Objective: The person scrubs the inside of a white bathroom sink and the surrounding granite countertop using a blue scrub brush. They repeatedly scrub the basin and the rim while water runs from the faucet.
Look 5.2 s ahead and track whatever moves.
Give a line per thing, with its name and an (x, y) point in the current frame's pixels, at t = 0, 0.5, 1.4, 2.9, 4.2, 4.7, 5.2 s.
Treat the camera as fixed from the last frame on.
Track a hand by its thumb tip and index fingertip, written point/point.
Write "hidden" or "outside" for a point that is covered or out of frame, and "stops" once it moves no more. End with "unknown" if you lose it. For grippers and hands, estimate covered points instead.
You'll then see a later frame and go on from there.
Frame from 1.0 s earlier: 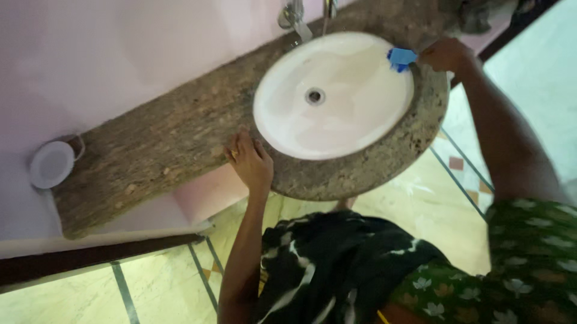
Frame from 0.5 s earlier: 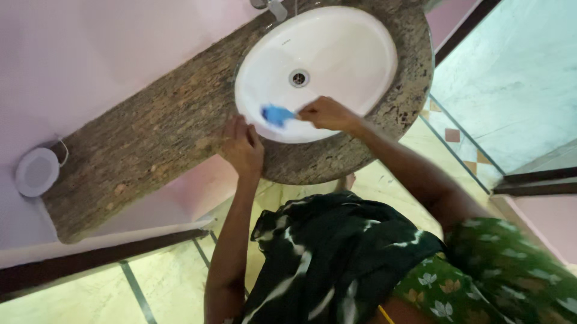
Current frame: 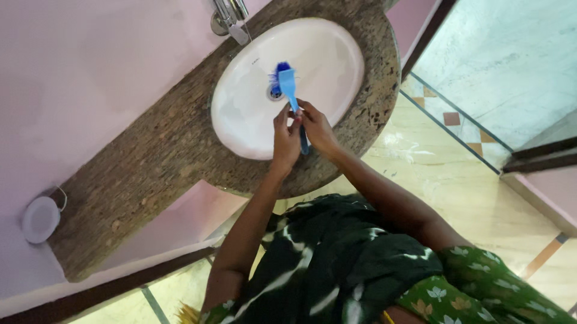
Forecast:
blue scrub brush: (289, 90) (330, 80) (347, 89) (265, 167) (345, 132) (206, 176) (227, 159)
left hand: (300, 116)/(291, 101) (320, 99)/(318, 88) (338, 112)/(335, 95) (271, 199)/(260, 177) (342, 164)/(337, 137) (215, 193)/(205, 190) (238, 183)/(221, 168)
right hand: (299, 112)/(293, 99) (354, 76)/(363, 49) (374, 78)/(369, 62) (356, 83)/(354, 65) (357, 81)/(357, 59) (349, 89)/(353, 61) (355, 86)/(359, 63)

